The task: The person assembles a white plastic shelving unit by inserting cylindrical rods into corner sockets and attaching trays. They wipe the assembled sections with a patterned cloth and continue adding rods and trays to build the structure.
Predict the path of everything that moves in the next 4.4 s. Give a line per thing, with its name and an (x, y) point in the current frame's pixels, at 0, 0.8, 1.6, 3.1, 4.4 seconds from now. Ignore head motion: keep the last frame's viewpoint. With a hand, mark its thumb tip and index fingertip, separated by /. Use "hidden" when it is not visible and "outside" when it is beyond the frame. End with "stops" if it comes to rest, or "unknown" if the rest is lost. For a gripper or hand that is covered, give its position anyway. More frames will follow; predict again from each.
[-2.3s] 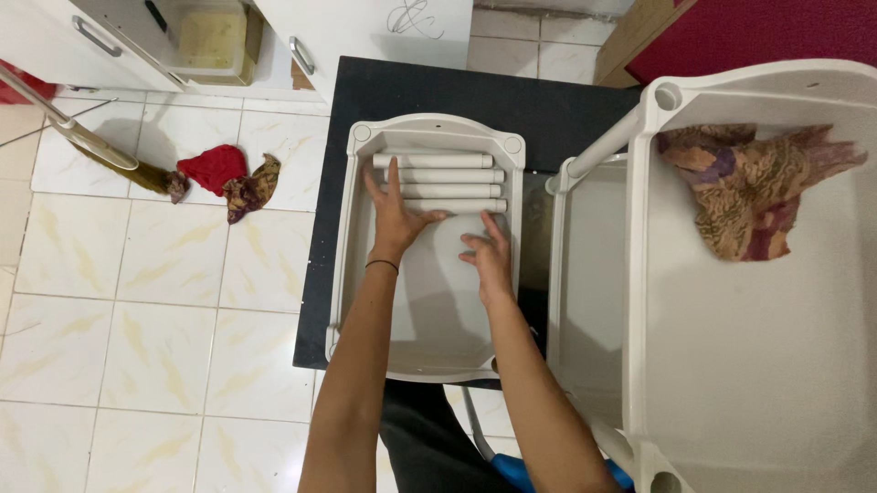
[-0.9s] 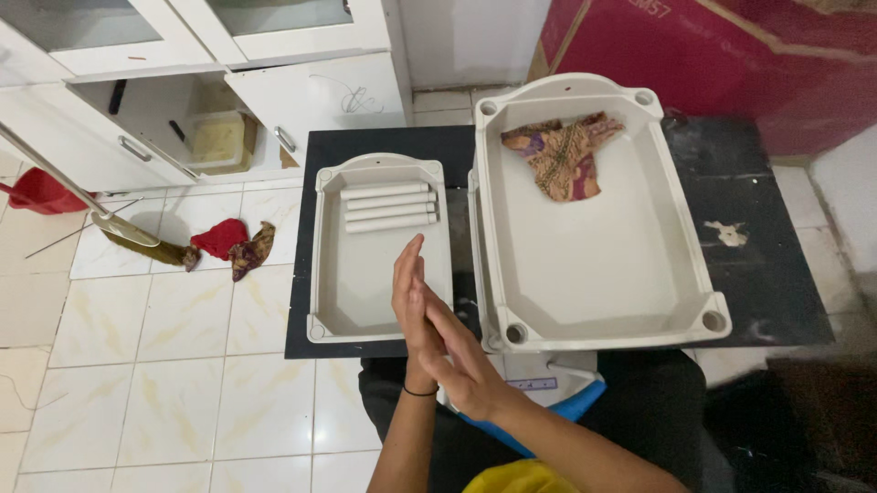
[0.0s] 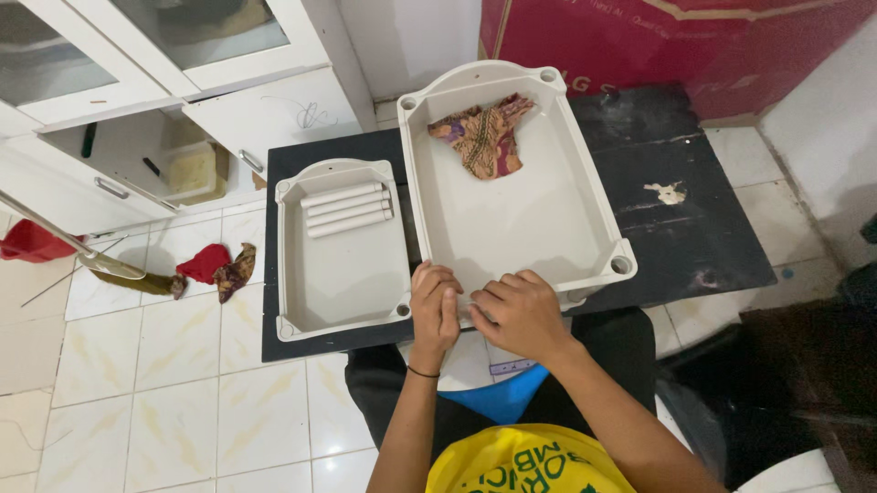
white two-tier plastic shelving unit: (510, 199) (506, 214) (531, 281) (532, 289) (536, 287)
brown and purple patterned cloth: (484, 137) (484, 137) (484, 137) (484, 137) (497, 206)
left hand: (452, 287)/(459, 292) (482, 296)/(445, 281) (482, 261)/(452, 258) (478, 282)/(429, 253) (478, 292)/(424, 259)
right hand: (473, 308)/(478, 300) (506, 289)/(540, 274) (519, 251)/(549, 232) (539, 242)/(542, 227) (500, 210)/(496, 209)

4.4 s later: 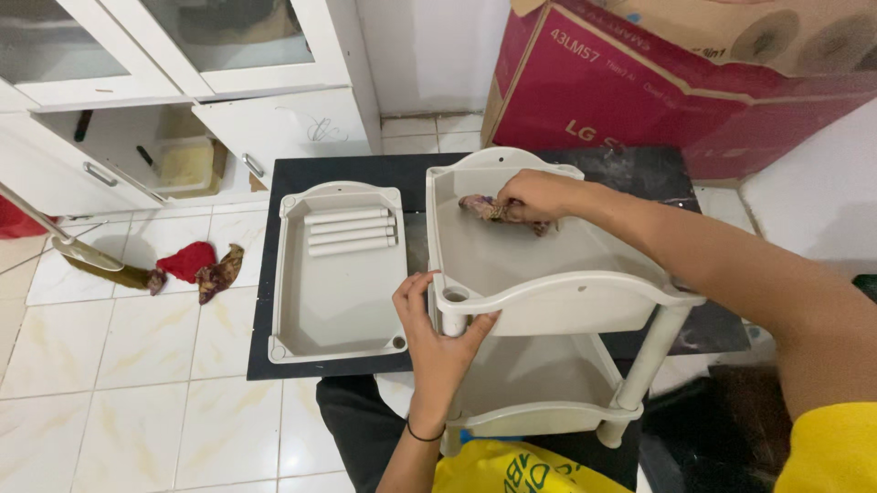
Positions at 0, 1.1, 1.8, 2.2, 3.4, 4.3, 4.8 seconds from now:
white two-tier plastic shelving unit: (545, 299) (558, 284) (565, 282) (569, 285) (562, 277) (564, 281) (557, 283)
brown and purple patterned cloth: (510, 211) (611, 219) (585, 223) (582, 226) (548, 221) (662, 240) (651, 239)
left hand: (493, 314)/(435, 275) (463, 225)/(471, 201) (515, 190)/(491, 189) (527, 199)/(493, 195) (518, 219)/(489, 194) (517, 211)/(493, 195) (564, 204)/(542, 167)
right hand: (514, 215)/(509, 214) (556, 276)/(575, 242) (547, 268)/(555, 219) (513, 286)/(548, 220) (492, 278)/(493, 230) (638, 279)/(666, 235) (637, 251)/(659, 231)

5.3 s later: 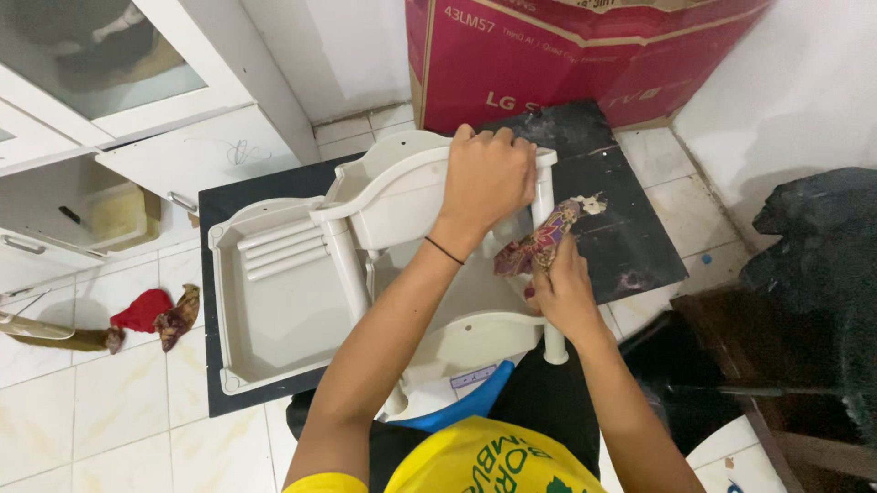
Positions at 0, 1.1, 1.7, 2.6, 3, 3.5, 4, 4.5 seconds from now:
brown and purple patterned cloth: (543, 241) (541, 219) (537, 242) (537, 207) (539, 276) (543, 192) (542, 266) (542, 250)
left hand: (531, 153)/(513, 163) (546, 170)/(515, 172) (552, 171)/(516, 174) (547, 168)/(513, 169) (545, 160)/(509, 165) (547, 164)/(510, 165) (546, 163)/(518, 167) (299, 186)/(323, 177)
right hand: (538, 264)/(550, 243) (537, 223)/(550, 199) (543, 249)/(549, 226) (535, 221)/(544, 197) (542, 282)/(546, 265) (531, 200)/(540, 178) (538, 278)/(549, 258) (540, 261)/(554, 246)

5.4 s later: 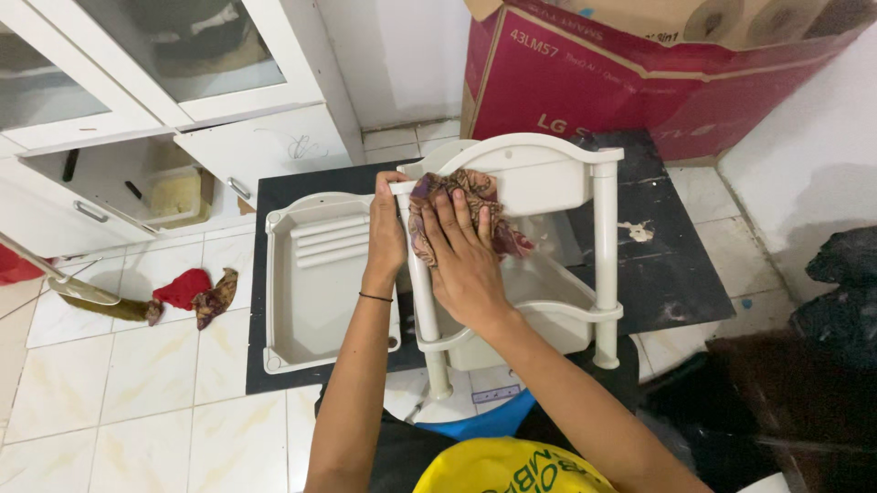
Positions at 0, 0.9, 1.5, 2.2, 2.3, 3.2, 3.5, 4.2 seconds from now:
white two-tier plastic shelving unit: (510, 253) (512, 242) (516, 239) (512, 230) (511, 228) (512, 211) (509, 213) (507, 207)
brown and purple patterned cloth: (463, 215) (439, 256) (438, 249) (446, 317) (419, 321) (437, 343) (436, 322) (457, 333)
left hand: (379, 181)/(409, 182) (371, 173)/(415, 167) (392, 169)/(413, 171) (388, 158)/(410, 155) (387, 153)/(411, 149) (394, 269)/(425, 270) (421, 281)/(413, 264) (445, 246)/(407, 222)
right hand: (430, 252)/(426, 202) (408, 293)/(403, 249) (425, 296)/(404, 252) (468, 353)/(433, 328) (472, 371)/(424, 335) (444, 382)/(445, 360) (452, 363)/(441, 325) (475, 365)/(462, 341)

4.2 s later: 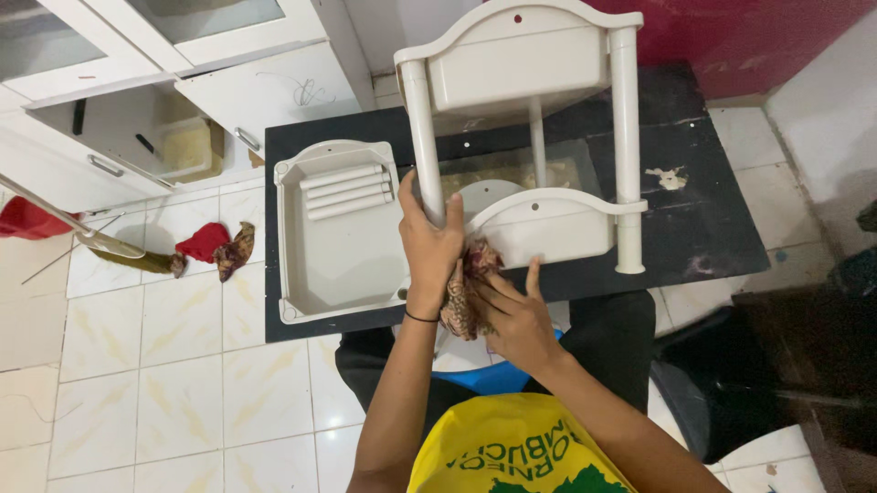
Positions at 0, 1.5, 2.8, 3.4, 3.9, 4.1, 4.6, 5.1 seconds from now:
white two-tier plastic shelving unit: (523, 148) (517, 140) (519, 138) (514, 135) stops
brown and purple patterned cloth: (469, 285) (518, 191) (593, 194) (526, 199) (625, 211) (576, 212) (500, 210) (576, 207)
left hand: (456, 193)/(415, 168) (474, 220)/(472, 192) (461, 215)/(472, 211) (457, 211)/(467, 204) (450, 211)/(472, 198) (452, 211)/(473, 192) stops
right hand: (487, 318)/(474, 293) (503, 242)/(507, 197) (577, 224)/(588, 204) (510, 249)/(516, 218) (582, 247)/(595, 223) (542, 255)/(554, 226) (492, 262)/(495, 230) (542, 253)/(543, 235)

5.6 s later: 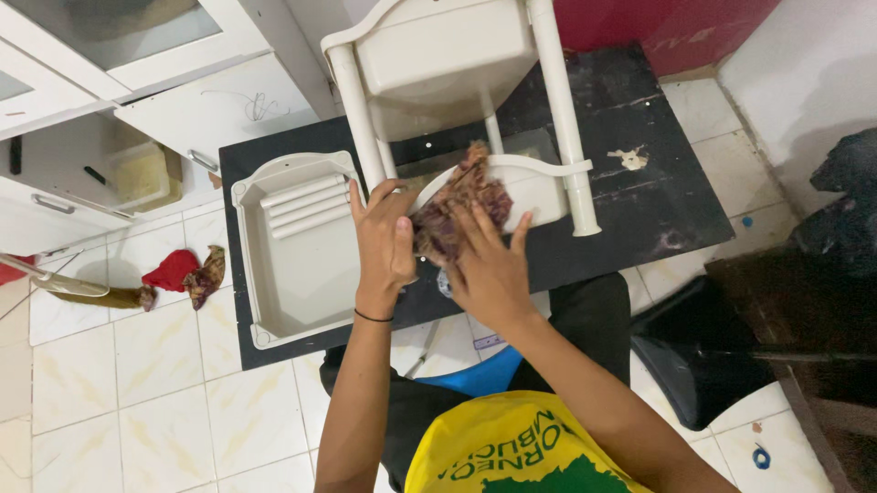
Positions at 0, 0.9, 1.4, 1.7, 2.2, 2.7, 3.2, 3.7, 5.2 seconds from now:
white two-tier plastic shelving unit: (459, 129) (452, 119) (444, 112) (450, 121) (464, 132) (468, 146) (519, 171) (538, 194) (525, 199)
brown and purple patterned cloth: (459, 210) (467, 206) (519, 189) (564, 173) (613, 202) (588, 159) (549, 217) (460, 265) (542, 113)
left hand: (403, 214)/(418, 191) (395, 205)/(416, 179) (460, 147)/(443, 134) (466, 161)/(447, 143) (490, 180)/(460, 171) (497, 205)/(461, 188) (445, 235)/(435, 219) (421, 240)/(414, 223) (400, 183)/(413, 167)
right hand: (451, 266)/(457, 232) (464, 251)/(459, 223) (518, 241)/(520, 217) (559, 196)/(578, 177) (603, 209)/(596, 213) (591, 150)/(567, 161) (534, 225)/(527, 222) (439, 276)/(456, 275) (535, 134)/(543, 104)

